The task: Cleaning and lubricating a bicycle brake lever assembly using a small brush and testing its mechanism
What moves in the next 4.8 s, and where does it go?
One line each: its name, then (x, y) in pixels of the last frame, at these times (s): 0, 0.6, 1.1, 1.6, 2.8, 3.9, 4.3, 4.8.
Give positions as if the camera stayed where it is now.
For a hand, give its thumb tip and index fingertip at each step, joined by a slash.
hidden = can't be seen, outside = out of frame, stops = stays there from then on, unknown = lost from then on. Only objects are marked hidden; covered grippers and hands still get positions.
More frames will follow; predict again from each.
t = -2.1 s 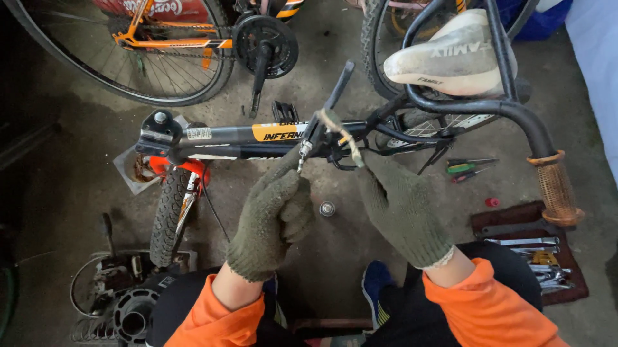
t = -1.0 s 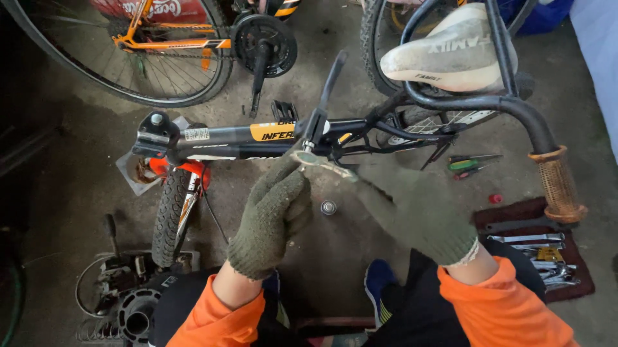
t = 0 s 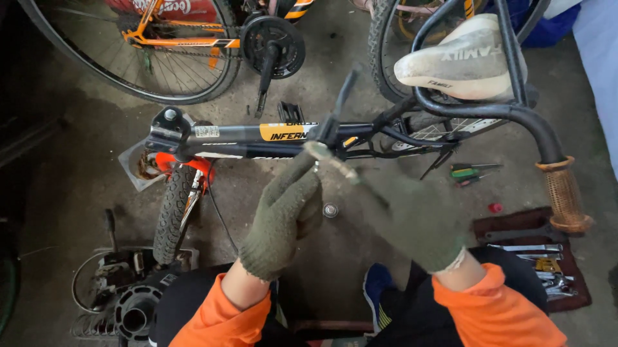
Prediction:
black bicycle brake lever: (329, 128) (329, 129) (332, 129) (333, 130) (335, 133) (310, 119) (294, 112) (299, 113)
worn green and white toothbrush: (345, 170) (345, 170) (361, 150) (367, 138) (363, 142) (334, 178) (326, 182) (347, 169)
left hand: (311, 180)/(331, 153) (309, 182)/(328, 147) (313, 185)/(326, 146) (312, 185)/(325, 149) (315, 187)/(327, 151) (298, 177)/(306, 134) (284, 171)/(291, 132) (291, 172)/(308, 136)
right hand: (360, 190)/(365, 179) (365, 189)/(364, 175) (376, 178)/(374, 159) (379, 173)/(376, 144) (374, 178)/(368, 153) (361, 188)/(346, 174) (334, 194)/(337, 190) (359, 192)/(353, 171)

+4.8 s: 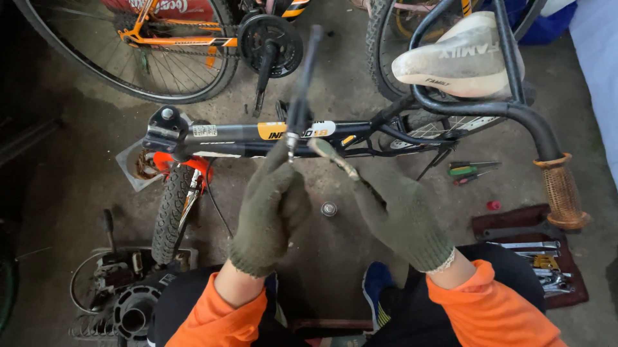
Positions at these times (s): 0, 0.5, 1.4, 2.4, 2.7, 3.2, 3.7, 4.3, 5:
black bicycle brake lever: (298, 112) (325, 129) (310, 119) (306, 118) (304, 117) (307, 122) (301, 120) (311, 122) (304, 118)
worn green and white toothbrush: (347, 168) (335, 173) (329, 178) (329, 178) (327, 177) (328, 177) (328, 178) (331, 173) (327, 171)
left hand: (290, 171)/(307, 135) (316, 182)/(322, 165) (300, 178)/(311, 154) (293, 175)/(309, 140) (290, 173)/(300, 135) (292, 176)/(302, 140) (291, 174)/(299, 136) (297, 175)/(307, 142) (295, 176)/(305, 138)
right hand: (359, 191)/(353, 170) (349, 191)/(354, 171) (333, 194)/(339, 187) (330, 189)/(346, 190) (331, 194)/(341, 197) (331, 198)/(335, 192) (338, 200)/(334, 177) (341, 192)/(340, 171) (332, 187)/(331, 175)

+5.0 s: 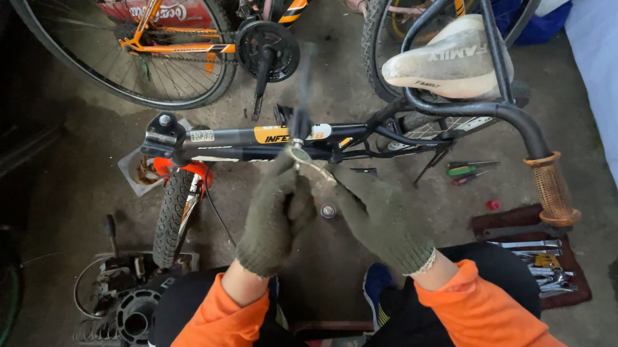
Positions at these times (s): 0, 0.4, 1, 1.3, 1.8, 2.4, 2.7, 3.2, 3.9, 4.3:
black bicycle brake lever: (300, 121) (311, 121) (341, 152) (338, 177) (333, 154) (334, 178) (334, 179) (334, 179) (340, 167) (324, 161)
worn green and white toothbrush: (324, 173) (350, 165) (396, 160) (377, 166) (353, 169) (374, 148) (380, 143) (366, 169) (396, 125) (349, 173)
left hand: (293, 178)/(302, 141) (292, 181)/(304, 145) (305, 181)/(328, 158) (333, 197)/(335, 154) (344, 193)/(329, 150) (345, 194)/(334, 150) (348, 196)/(333, 155) (348, 202)/(338, 159) (339, 203)/(339, 153) (329, 192)/(317, 147)
right hand: (329, 189)/(328, 177) (352, 185)/(357, 156) (378, 170)/(387, 158) (367, 182)/(359, 144) (367, 177)/(364, 151) (382, 166)/(385, 144) (387, 162)/(384, 139) (383, 183)/(376, 165) (398, 176)/(393, 162) (368, 208)/(369, 205)

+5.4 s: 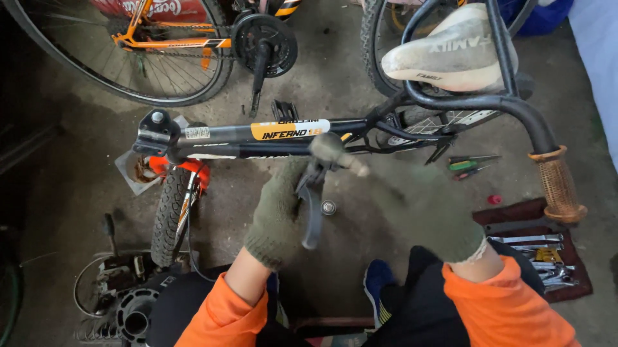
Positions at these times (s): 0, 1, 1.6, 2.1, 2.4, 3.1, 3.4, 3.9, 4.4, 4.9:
black bicycle brake lever: (312, 188) (306, 181) (307, 178) (307, 179) (305, 177) (296, 180) (297, 182) (331, 195) (360, 205) (369, 212)
worn green and white toothbrush: (354, 166) (341, 168) (346, 164) (346, 165) (346, 167) (346, 176) (346, 178) (385, 146) (390, 136) (396, 147)
left hand: (314, 191)/(319, 165) (293, 178)/(298, 150) (290, 187)/(294, 156) (289, 183)/(293, 158) (288, 186)/(291, 162) (282, 178)/(286, 165) (291, 174)/(292, 165) (320, 207)/(323, 167) (357, 219)/(359, 173) (367, 238)/(352, 170)
right hand: (367, 179)/(370, 171) (362, 189)/(358, 165) (363, 179)/(362, 166) (361, 186)/(364, 174) (360, 182)/(376, 192) (363, 192)/(359, 177) (366, 200)/(363, 181) (387, 181)/(381, 173) (382, 173)/(372, 185) (377, 193)/(378, 186)

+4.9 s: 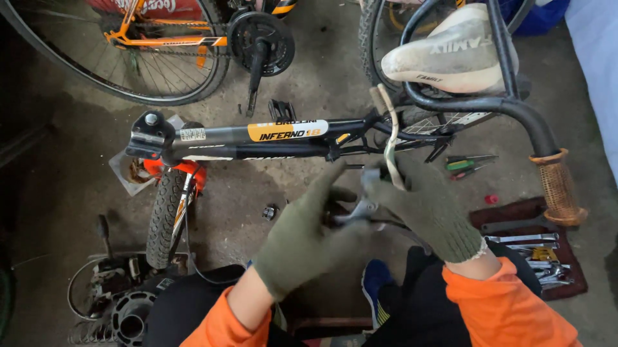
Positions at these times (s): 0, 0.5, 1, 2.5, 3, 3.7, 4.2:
black bicycle brake lever: (365, 209) (357, 193) (298, 151) (291, 155) (275, 154) (282, 161) (283, 161)
worn green and white toothbrush: (392, 143) (379, 153) (345, 168) (309, 182) (295, 208) (305, 202) (302, 200)
left hand: (363, 235)/(347, 167) (358, 215)/(350, 175) (314, 162)/(288, 128) (273, 155)/(291, 147) (257, 156)/(267, 154) (264, 158)/(277, 146) (259, 158)/(266, 145)
right hand: (373, 189)/(374, 183) (374, 172)/(383, 179) (364, 185)/(351, 156) (311, 229)/(315, 177) (308, 245)/(307, 193) (315, 239)/(308, 187) (315, 235)/(301, 191)

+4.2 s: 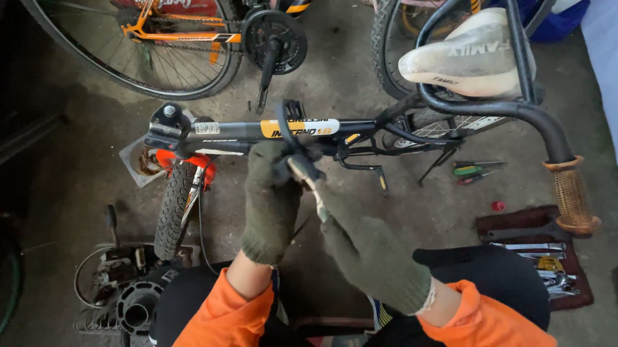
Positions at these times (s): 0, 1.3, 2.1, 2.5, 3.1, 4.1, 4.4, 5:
black bicycle brake lever: (300, 159) (306, 159) (308, 158) (309, 162) (325, 177) (337, 181) (331, 178) (335, 184)
worn green and white toothbrush: (318, 198) (323, 195) (325, 191) (324, 187) (351, 167) (371, 158) (366, 176) (387, 146)
left hand: (278, 155)/(285, 143) (284, 160)/(289, 154) (295, 161)/(294, 123) (298, 168)/(308, 121) (290, 156)/(329, 137) (332, 190)/(341, 149) (328, 197)/(339, 147) (332, 200)/(347, 147)
right hand: (328, 233)/(317, 189) (336, 232)/(328, 184) (332, 230)/(328, 182) (335, 222)/(328, 175) (376, 191)/(359, 157) (393, 178)/(385, 152) (396, 190)/(380, 162) (398, 177)/(388, 148)

